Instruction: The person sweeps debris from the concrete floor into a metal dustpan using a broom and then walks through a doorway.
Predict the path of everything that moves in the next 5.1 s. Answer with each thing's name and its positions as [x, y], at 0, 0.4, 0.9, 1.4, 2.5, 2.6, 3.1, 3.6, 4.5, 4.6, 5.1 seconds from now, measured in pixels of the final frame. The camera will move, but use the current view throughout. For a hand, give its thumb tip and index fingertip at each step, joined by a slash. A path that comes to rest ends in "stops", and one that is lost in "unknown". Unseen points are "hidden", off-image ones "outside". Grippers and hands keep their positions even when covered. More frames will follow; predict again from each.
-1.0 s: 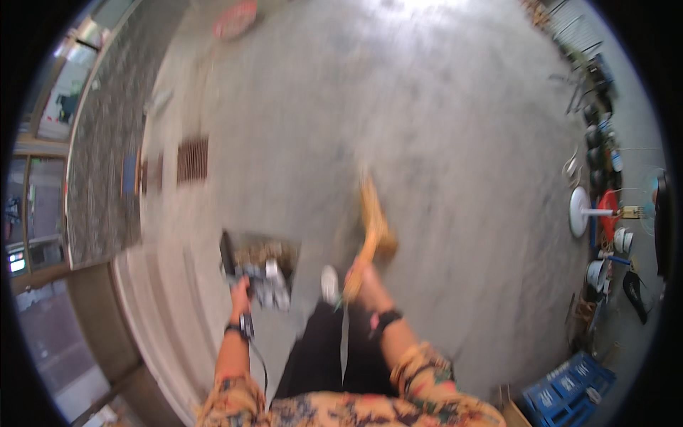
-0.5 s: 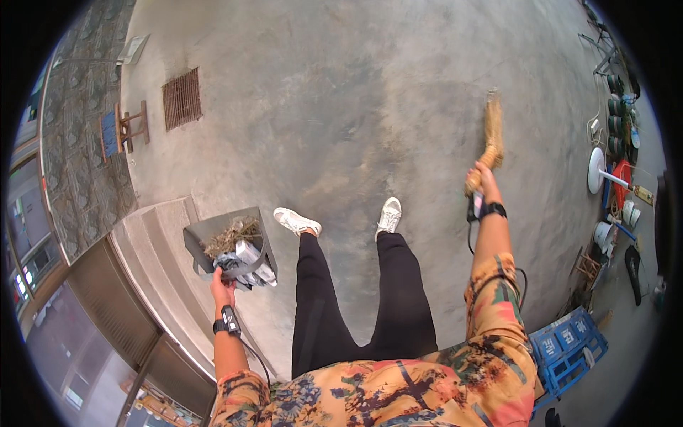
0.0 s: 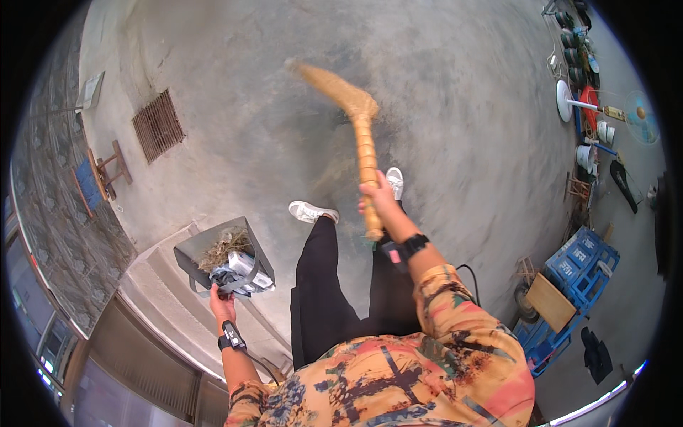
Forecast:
straw hand broom: [361, 120] [444, 176] [257, 113] [314, 106] [245, 53] [267, 26] [135, 111] [112, 115] [145, 82] [149, 66] [276, 13]
gray metal dustpan: [225, 257] [209, 255] [183, 243] [167, 249] [142, 242] [143, 233] [144, 236] [187, 259] [162, 246] [155, 230] [91, 127]
left hand: [212, 284]/[218, 285] [200, 279]/[204, 281] [172, 269]/[177, 269] [164, 270]/[168, 272] [138, 263]/[142, 263] [139, 254]/[144, 254] [144, 257]/[150, 258] [192, 279]/[199, 278] [175, 267]/[177, 264] [168, 260]/[172, 257] [89, 147]/[95, 145]
right hand: [363, 187]/[373, 172] [432, 181]/[430, 187] [224, 160]/[227, 163] [309, 126]/[312, 130] [239, 75]/[241, 78] [259, 39]/[258, 43] [139, 154]/[144, 154] [128, 125]/[132, 123] [175, 79]/[182, 75] [180, 70]/[187, 66] [297, 24]/[301, 27]

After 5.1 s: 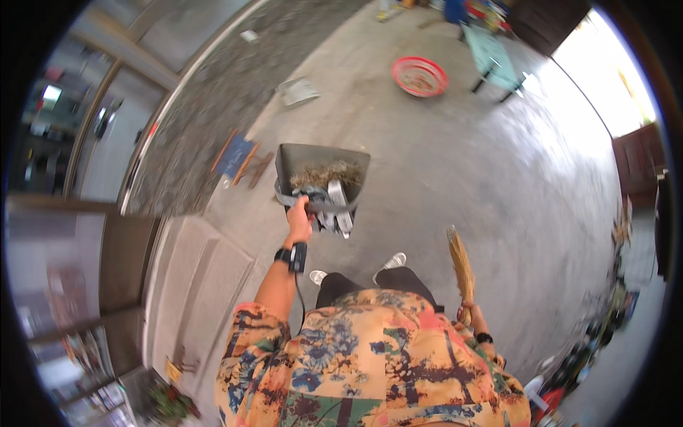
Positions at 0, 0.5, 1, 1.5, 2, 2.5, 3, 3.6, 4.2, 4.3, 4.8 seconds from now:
straw hand broom: [465, 280] [467, 318] [481, 312] [527, 277] [586, 259] [603, 231] [612, 226] [626, 206] [623, 199] [622, 201] [616, 196]
gray metal dustpan: [321, 186] [393, 159] [492, 136] [554, 149] [568, 140] [595, 147] [606, 147] [611, 150] [610, 154] [608, 159] [606, 174]
left hand: [305, 196]/[309, 202] [373, 150]/[371, 155] [483, 124]/[480, 126] [553, 138]/[549, 139] [568, 132]/[565, 133] [596, 140]/[593, 139] [607, 142]/[604, 141] [612, 146]/[609, 145] [611, 151]/[608, 146] [610, 156]/[606, 152] [607, 172]/[605, 170]
right hand: [464, 301]/[463, 305] [452, 333]/[448, 335] [474, 323]/[470, 319] [517, 289]/[517, 289] [583, 263]/[580, 263] [604, 238]/[603, 237] [614, 231]/[612, 232] [628, 212]/[627, 211] [628, 202]/[629, 200] [629, 201]/[630, 199] [628, 186]/[629, 184]

